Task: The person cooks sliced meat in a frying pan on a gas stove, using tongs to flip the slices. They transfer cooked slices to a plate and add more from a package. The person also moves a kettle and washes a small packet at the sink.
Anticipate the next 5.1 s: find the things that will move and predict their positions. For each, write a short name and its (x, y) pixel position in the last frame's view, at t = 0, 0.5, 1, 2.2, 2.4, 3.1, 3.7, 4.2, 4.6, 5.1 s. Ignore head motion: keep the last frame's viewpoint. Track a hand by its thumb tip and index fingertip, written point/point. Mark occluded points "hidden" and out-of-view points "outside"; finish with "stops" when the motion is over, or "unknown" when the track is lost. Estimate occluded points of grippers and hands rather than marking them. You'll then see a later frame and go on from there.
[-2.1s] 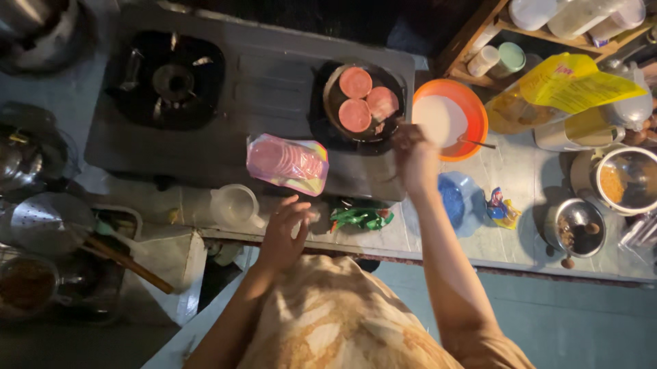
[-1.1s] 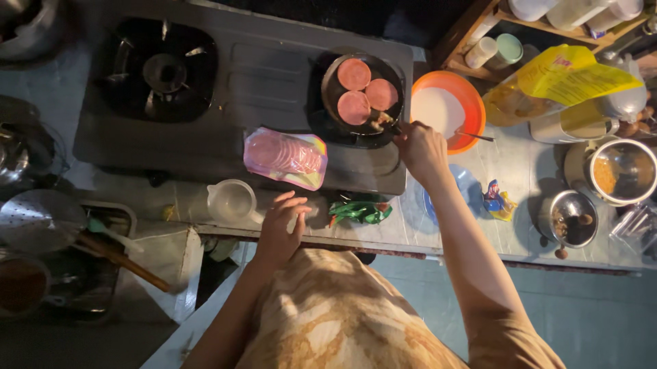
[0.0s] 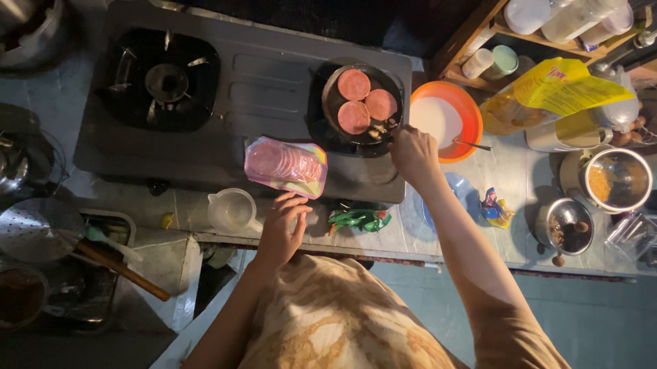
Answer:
small metal tongs with hand-shaped tips: (388, 132) (391, 129) (390, 127) (393, 129) (394, 121) (388, 132) (384, 178) (392, 134) (414, 130) (244, 320)
left hand: (303, 214)/(307, 209) (302, 215)/(306, 208) (301, 214)/(305, 209) (300, 214)/(303, 208) (300, 213)/(305, 207) (302, 214)/(306, 207) (301, 215)/(306, 208) (299, 218)/(304, 210) (297, 225)/(302, 220) (266, 346)/(263, 340)
right hand: (394, 144)/(396, 137) (393, 143)/(398, 141) (403, 139)/(400, 138) (409, 131)/(403, 133) (407, 133)/(402, 130) (391, 143)/(396, 137) (390, 195)/(393, 175) (398, 146)/(403, 136) (420, 144)/(417, 132) (264, 319)/(252, 310)

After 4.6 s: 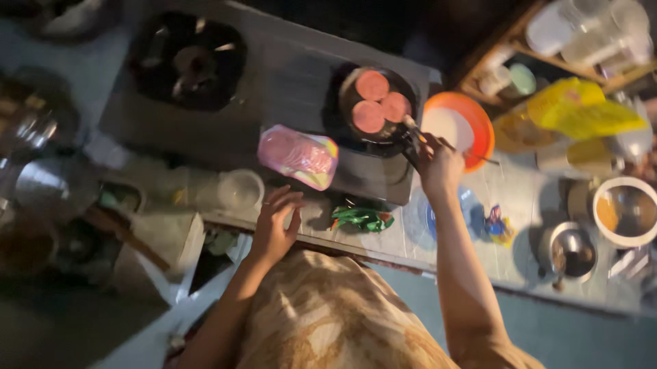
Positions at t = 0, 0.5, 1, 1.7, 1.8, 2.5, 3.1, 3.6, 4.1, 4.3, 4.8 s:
small metal tongs with hand-shaped tips: (418, 133) (233, 291) outside outside outside (239, 315) (388, 133) (364, 128) (364, 129) (371, 126) (367, 124)
left hand: (295, 212)/(300, 206) (251, 324)/(248, 318) outside outside outside outside (285, 251)/(290, 245) (258, 182)/(264, 176) (268, 176)/(274, 173) (267, 174)/(272, 170) (269, 173)/(274, 168)
right hand: (422, 147)/(421, 135) (252, 293)/(242, 284) outside outside outside (259, 328)/(251, 321) (391, 140)/(392, 130) (371, 137)/(372, 128) (375, 136)/(374, 132) (376, 135)/(375, 134) (376, 129)/(375, 125)

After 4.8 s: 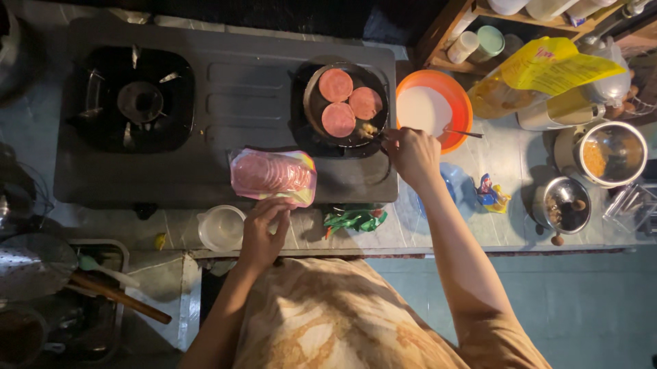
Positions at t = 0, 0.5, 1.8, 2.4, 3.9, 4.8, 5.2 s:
small metal tongs with hand-shaped tips: (377, 134) (356, 130) (374, 114) (352, 128) (474, 163) (464, 156) (467, 158)
left hand: (287, 213)/(291, 206) (283, 212)/(287, 205) (278, 215)/(282, 209) (278, 219)/(282, 212) (276, 220)/(282, 214) (275, 225)/(281, 219) (282, 223)/(287, 218)
right hand: (387, 138)/(385, 133) (365, 150)/(358, 128) (376, 128)/(381, 110) (353, 143)/(352, 128) (482, 169)/(464, 161) (475, 167)/(447, 173) (478, 172)/(450, 178)

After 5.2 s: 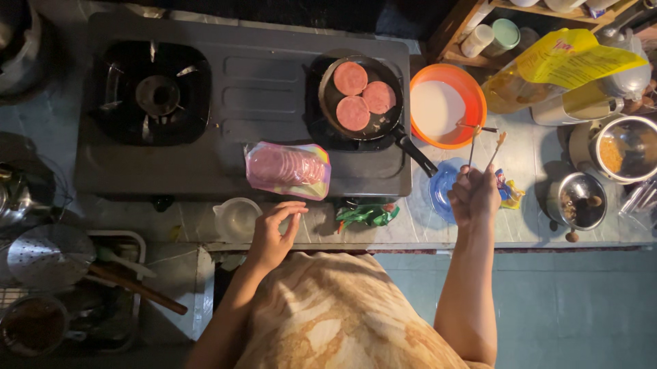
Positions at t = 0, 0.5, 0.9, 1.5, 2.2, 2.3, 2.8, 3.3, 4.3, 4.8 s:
small metal tongs with hand-shaped tips: (483, 153) (484, 154) (481, 152) (384, 132) (370, 126) (370, 126) (366, 125) (373, 116) (361, 123) (352, 140)
round pink meat slice: (352, 113) (352, 113) (352, 113) (352, 113) (349, 114) (349, 114) (342, 122) (345, 112) (342, 119) (341, 122)
right hand: (494, 167)/(466, 173) (495, 167)/(467, 174) (491, 164)/(464, 170) (392, 146)/(395, 124) (378, 142)/(381, 124) (373, 138)/(381, 127) (371, 138)/(376, 126) (382, 127)/(383, 122) (372, 135)/(369, 126) (365, 154)/(361, 143)

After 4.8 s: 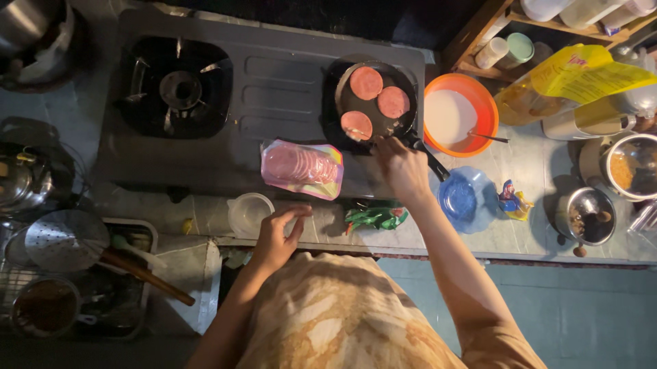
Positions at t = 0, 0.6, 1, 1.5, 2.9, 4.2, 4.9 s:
small metal tongs with hand-shaped tips: (368, 141) (398, 110) (382, 183) (389, 216) hidden hidden hidden
left hand: (302, 219)/(308, 211) (300, 222)/(307, 214) (304, 246)/(306, 239) (298, 357)/(296, 350) outside outside outside
right hand: (379, 156)/(375, 145) (397, 128)/(400, 112) (393, 195)/(390, 186) (350, 262)/(343, 251) outside outside outside

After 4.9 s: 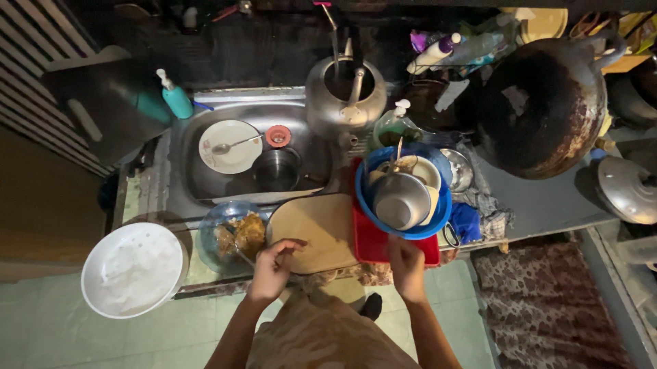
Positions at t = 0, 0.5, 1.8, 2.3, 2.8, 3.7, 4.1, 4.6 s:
left hand: (287, 256)/(300, 249) (276, 261)/(287, 256) (276, 257)/(288, 253) (280, 259)/(292, 253) (275, 255)/(288, 250) (394, 292)/(405, 288) outside (649, 348)/(655, 357)
right hand: (392, 240)/(388, 256) (350, 250)/(351, 260) (358, 246)/(359, 254) (366, 265)/(359, 270) (363, 275)/(357, 277) (466, 343)/(459, 342) outside outside

